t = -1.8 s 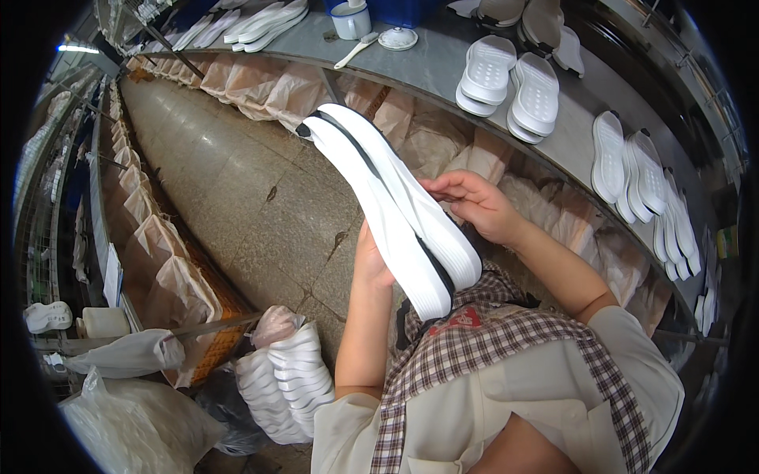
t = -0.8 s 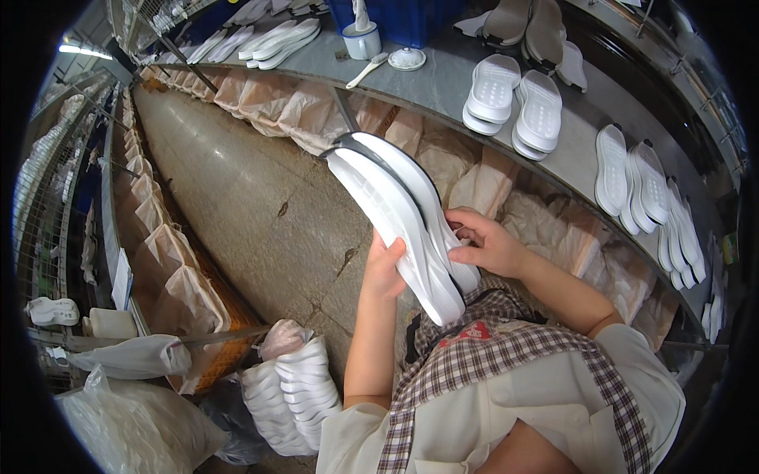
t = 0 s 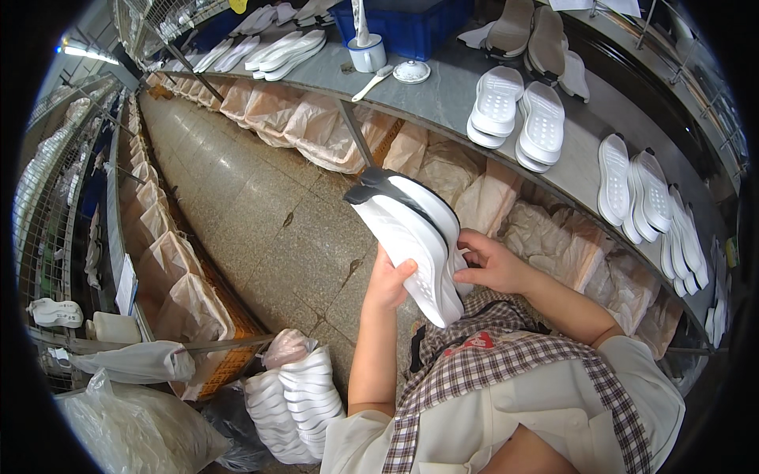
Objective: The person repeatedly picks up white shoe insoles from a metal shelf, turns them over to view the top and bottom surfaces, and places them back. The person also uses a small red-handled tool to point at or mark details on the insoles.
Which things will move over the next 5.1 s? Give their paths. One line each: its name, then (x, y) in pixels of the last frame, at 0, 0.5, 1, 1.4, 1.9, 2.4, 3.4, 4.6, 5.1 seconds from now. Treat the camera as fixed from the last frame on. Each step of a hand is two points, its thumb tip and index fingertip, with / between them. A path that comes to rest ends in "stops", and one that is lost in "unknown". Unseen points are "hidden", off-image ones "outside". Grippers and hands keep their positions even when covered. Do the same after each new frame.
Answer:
white shoe sole with black tread: (403, 254) (445, 256) (412, 239) hidden hidden hidden hidden (364, 258) (375, 253)
white shoe sole with black tread: (429, 213) (443, 217) (429, 210) (403, 243) (403, 240) (391, 243) (381, 251) (514, 158) (445, 208)
left hand: (413, 262)/(406, 220) (441, 265)/(396, 221) (420, 250)/(370, 220) (404, 230)/(423, 206) (404, 223)/(426, 207) (381, 230)/(414, 205) (354, 231)/(396, 198) (345, 239)/(360, 199) (375, 225)/(403, 194)
right hand: (457, 279)/(445, 239) (464, 262)/(452, 230) (467, 260)/(454, 226) (487, 256)/(462, 230) (471, 306)/(477, 235) (439, 340)/(437, 262) (445, 348)/(422, 314) (588, 216)/(541, 178) (483, 310)/(519, 214)

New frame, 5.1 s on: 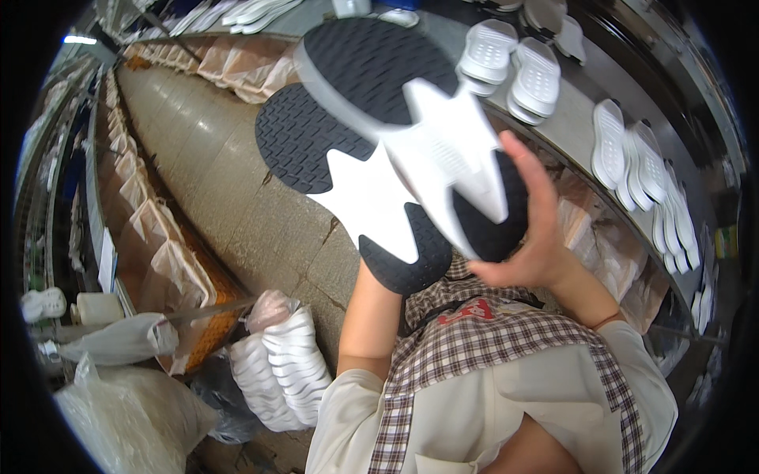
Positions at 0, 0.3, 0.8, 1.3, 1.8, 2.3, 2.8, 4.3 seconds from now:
white shoe sole with black tread: (353, 196) (368, 222) (366, 222) (363, 223) (399, 183) (458, 195) (446, 209) (416, 144)
white shoe sole with black tread: (433, 142) (408, 162) (411, 158) (400, 164) (457, 143) (421, 168) (419, 179) (539, 154)
left hand: (354, 165)/(385, 131) (383, 173)/(424, 153) unknown
right hand: (475, 261)/(520, 151) (457, 272)/(483, 199) (451, 271)/(466, 207) (453, 269)/(461, 198) (498, 200)/(461, 166) (480, 209)/(478, 171) (479, 205)/(480, 172) (543, 163)/(538, 155)

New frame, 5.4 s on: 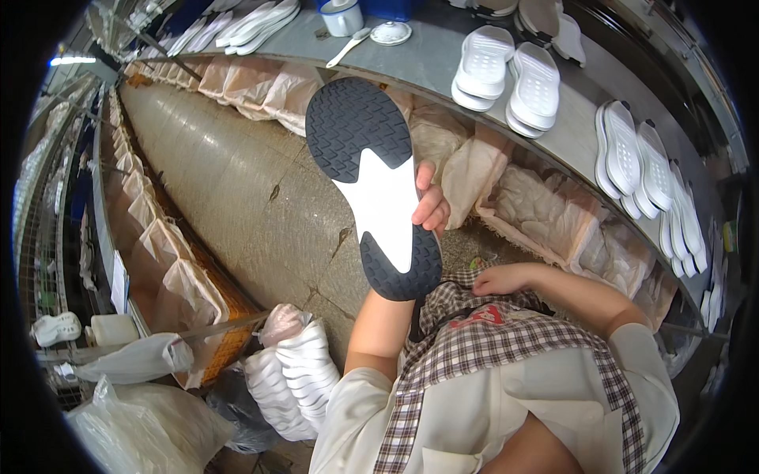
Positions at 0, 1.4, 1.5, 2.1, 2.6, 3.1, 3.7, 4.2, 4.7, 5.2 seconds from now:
white shoe sole with black tread: (377, 192) (347, 219) (347, 219) (348, 219) (346, 220) (338, 222) (353, 219) (346, 228) (328, 233) (306, 244)
small red-handled tool: hidden hidden hidden hidden hidden hidden (499, 321) (443, 317) (549, 306) hidden
left hand: (386, 175)/(418, 179) (346, 188)/(377, 201) (346, 188)/(377, 202) (345, 188)/(377, 200) (344, 188)/(374, 201) (338, 191)/(370, 205) (355, 191)/(397, 214) (341, 198)/(393, 224) (328, 206)/(364, 223) (306, 221)/(336, 237)
right hand: (480, 291)/(481, 291) (470, 280)/(471, 271) (471, 280)/(472, 271) (473, 281)/(472, 277) (468, 285)/(465, 282) (485, 261)/(472, 258) (502, 344)/(495, 316) (429, 315)/(422, 311) (554, 339)/(539, 308) (494, 297)/(502, 286)

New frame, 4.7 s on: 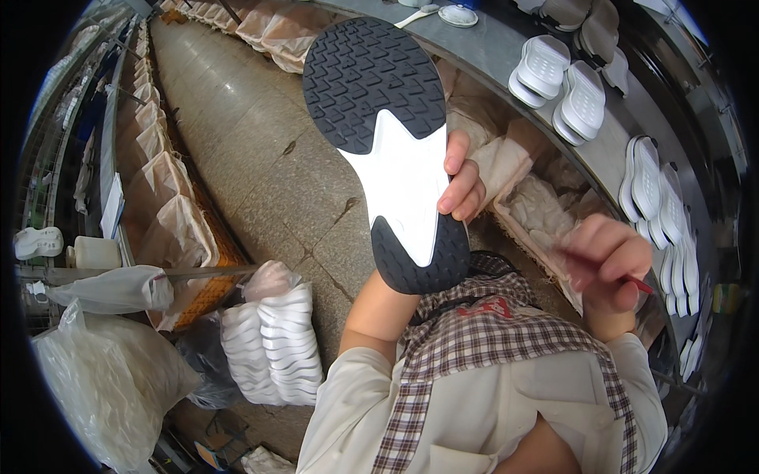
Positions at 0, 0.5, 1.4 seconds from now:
white shoe sole with black tread: (397, 164) (363, 174) (343, 154)
left hand: (403, 137)/(440, 161) (370, 149)/(401, 172) (341, 135)/(369, 116)
right hand: (611, 303)/(602, 271) (506, 287)/(514, 279) (417, 193)/(395, 198)

